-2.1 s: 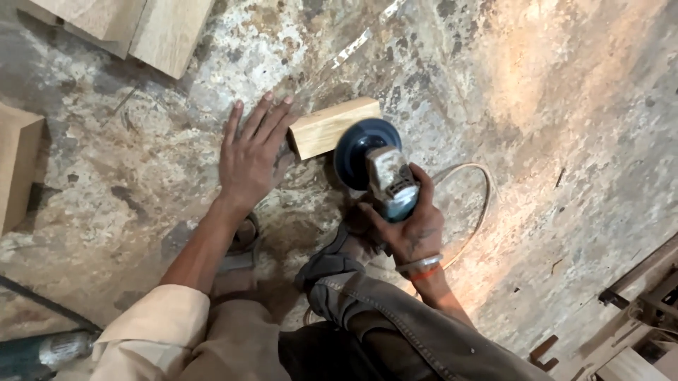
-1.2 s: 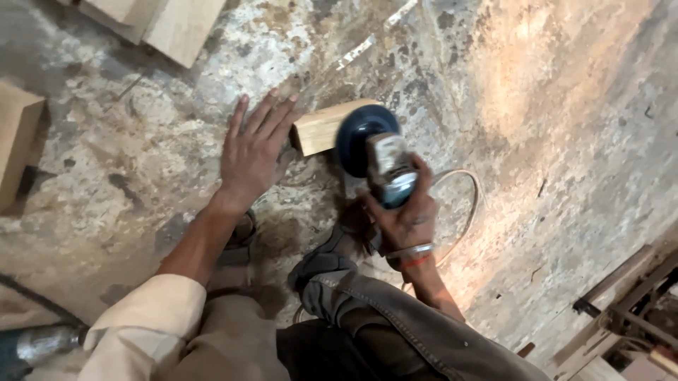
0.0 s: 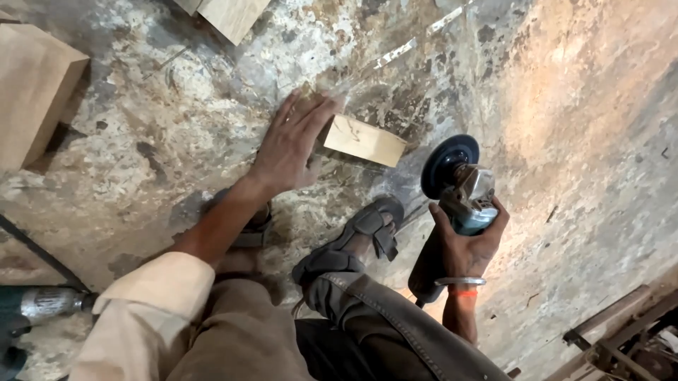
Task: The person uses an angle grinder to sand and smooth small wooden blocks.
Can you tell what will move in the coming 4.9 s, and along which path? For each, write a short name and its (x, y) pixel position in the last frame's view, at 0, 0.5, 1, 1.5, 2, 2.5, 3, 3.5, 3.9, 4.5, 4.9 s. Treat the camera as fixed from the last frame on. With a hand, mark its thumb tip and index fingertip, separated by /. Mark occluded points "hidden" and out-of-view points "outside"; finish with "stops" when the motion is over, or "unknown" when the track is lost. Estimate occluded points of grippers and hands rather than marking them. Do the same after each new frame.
angle grinder with blue sanding disc: (464, 199) (415, 184) (400, 165) (386, 164) (431, 182) (426, 176) (399, 192) (433, 196) (397, 185) (385, 181) (448, 189)
small pale wooden block: (363, 141) (376, 135) stops
left hand: (317, 147)/(338, 99) (332, 153)/(339, 109) (326, 146)/(343, 106) (328, 149)/(345, 108) (331, 152)/(346, 112) (337, 151)/(358, 113) (333, 152)/(351, 115) (328, 153)/(343, 115) (327, 153)/(342, 113) stops
right hand: (433, 207)/(491, 195) (385, 203)/(443, 176) (371, 192)/(427, 153) (366, 192)/(420, 152) (393, 199)/(452, 175) (397, 197)/(454, 168) (377, 213)/(436, 185) (397, 207)/(456, 187) (370, 209)/(426, 175) (362, 205)/(420, 170) (410, 203)/(468, 182)

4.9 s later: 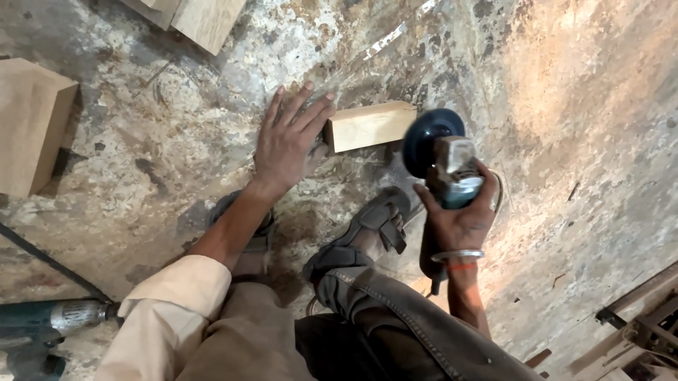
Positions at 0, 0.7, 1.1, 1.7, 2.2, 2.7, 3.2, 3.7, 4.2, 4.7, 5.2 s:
angle grinder with blue sanding disc: (452, 171) (457, 183) (399, 177) (419, 173) (391, 156) (409, 181) (439, 185) (394, 182) (401, 180) (430, 177) (453, 189)
small pale wooden block: (371, 126) (369, 136) (370, 129) (370, 129) (370, 129) (370, 129) (370, 129) (370, 129) (370, 129) (370, 129) (359, 142)
left hand: (324, 152)/(330, 110) (325, 156)/(332, 118) (327, 156)/(332, 111) (326, 156)/(332, 110) (322, 155)/(330, 109) (322, 152)/(340, 112) (326, 152)/(337, 110) (326, 150)/(335, 112) (322, 155)/(329, 113) (320, 156)/(325, 113) (308, 161)/(322, 116)
right hand: (415, 191)/(474, 162) (422, 196)/(482, 173) (374, 201)/(431, 162) (381, 195)/(440, 158) (367, 186)/(416, 140) (383, 198)/(442, 167) (404, 201)/(461, 173) (367, 207)/(420, 169) (373, 200)/(428, 167) (392, 199)/(448, 167) (421, 201)/(477, 183)

